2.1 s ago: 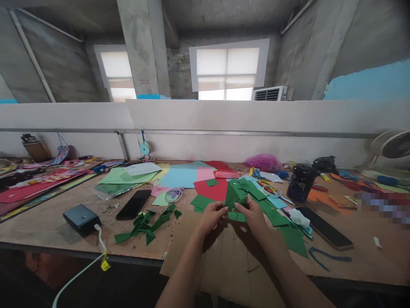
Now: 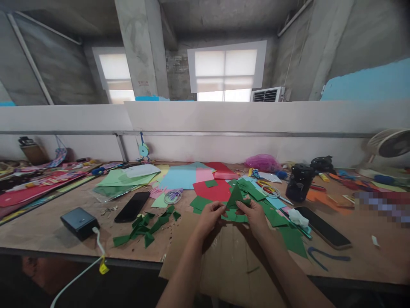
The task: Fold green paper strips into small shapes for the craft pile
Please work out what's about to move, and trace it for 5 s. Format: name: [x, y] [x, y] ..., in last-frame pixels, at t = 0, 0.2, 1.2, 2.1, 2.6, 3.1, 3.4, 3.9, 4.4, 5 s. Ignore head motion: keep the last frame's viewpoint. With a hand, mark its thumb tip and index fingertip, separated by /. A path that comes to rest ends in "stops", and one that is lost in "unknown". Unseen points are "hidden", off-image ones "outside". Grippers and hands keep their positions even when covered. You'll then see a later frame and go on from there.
right hand: [236, 202]/[240, 204] [237, 201]/[240, 204] [232, 205]/[233, 207] [232, 206]/[233, 205] [236, 203]/[239, 206] [233, 205]/[237, 207] [234, 203]/[236, 202] [238, 200]/[233, 202] stops

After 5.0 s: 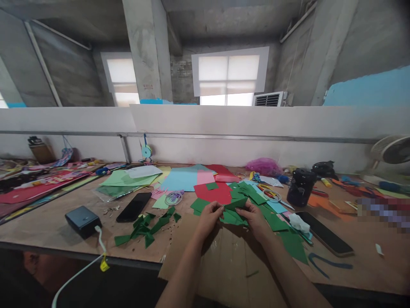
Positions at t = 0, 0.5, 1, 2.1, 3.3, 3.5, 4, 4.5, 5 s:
left hand: [225, 207]/[223, 214] [223, 204]/[225, 214] [227, 208]/[224, 217] [230, 210]/[224, 219] stops
right hand: [236, 210]/[234, 203] [239, 210]/[242, 207] [238, 212]/[240, 208] [236, 212]/[233, 202] [236, 206]/[238, 203] [236, 207]/[242, 209] [236, 207]/[243, 210] [236, 206]/[243, 210] [235, 207]/[235, 208]

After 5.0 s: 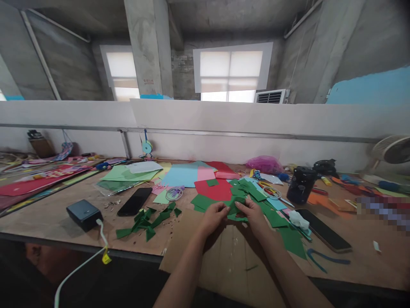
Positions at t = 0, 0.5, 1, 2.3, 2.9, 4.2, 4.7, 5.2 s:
right hand: [235, 203]/[235, 203] [240, 200]/[238, 198] [240, 200]/[238, 198] [239, 200]/[241, 204] [232, 206]/[235, 211] [256, 208]/[256, 209] [254, 211]/[251, 202] unknown

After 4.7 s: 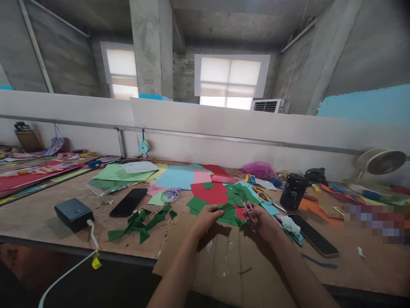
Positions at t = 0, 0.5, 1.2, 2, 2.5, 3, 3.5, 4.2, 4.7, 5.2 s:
small red-handled cutting tool: [249, 214] [246, 213] [241, 213] [241, 212] [240, 211] [239, 212] [239, 212] [236, 218] stops

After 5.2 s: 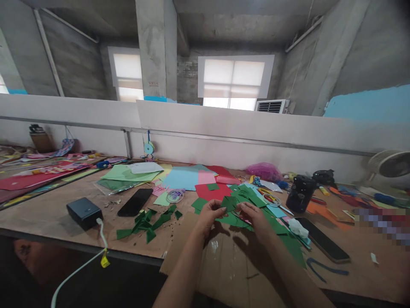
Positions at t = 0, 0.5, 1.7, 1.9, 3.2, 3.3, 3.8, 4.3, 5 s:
left hand: [228, 208]/[224, 206] [232, 210]/[226, 213] [228, 209]/[228, 209] [229, 209]/[227, 209] [233, 222]/[235, 217] [234, 221]/[235, 218] [235, 213]/[234, 214] stops
right hand: [239, 205]/[237, 208] [236, 208]/[238, 213] [234, 217]/[227, 212] [235, 217]/[229, 211] [235, 217]/[236, 220] [235, 217]/[237, 220] [238, 212]/[238, 215] [235, 216]/[237, 219] [236, 216]/[240, 222]

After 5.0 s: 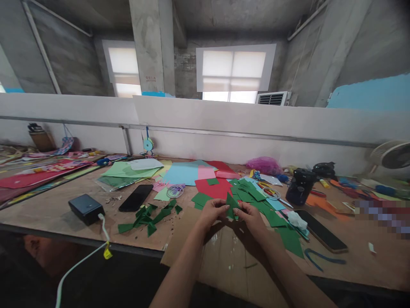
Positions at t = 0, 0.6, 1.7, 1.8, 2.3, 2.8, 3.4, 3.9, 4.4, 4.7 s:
left hand: [232, 207]/[230, 207] [233, 209]/[228, 209] [227, 211]/[228, 208] [228, 211]/[228, 208] [232, 213]/[229, 209] [232, 216]/[231, 212] [233, 217]/[233, 200] [236, 211]/[231, 213] stops
right hand: [234, 210]/[238, 215] [235, 208]/[237, 213] [236, 215]/[230, 210] [235, 215]/[231, 211] [233, 211]/[234, 213] [235, 210]/[236, 213] [233, 210]/[238, 214] [236, 207]/[238, 210] unknown

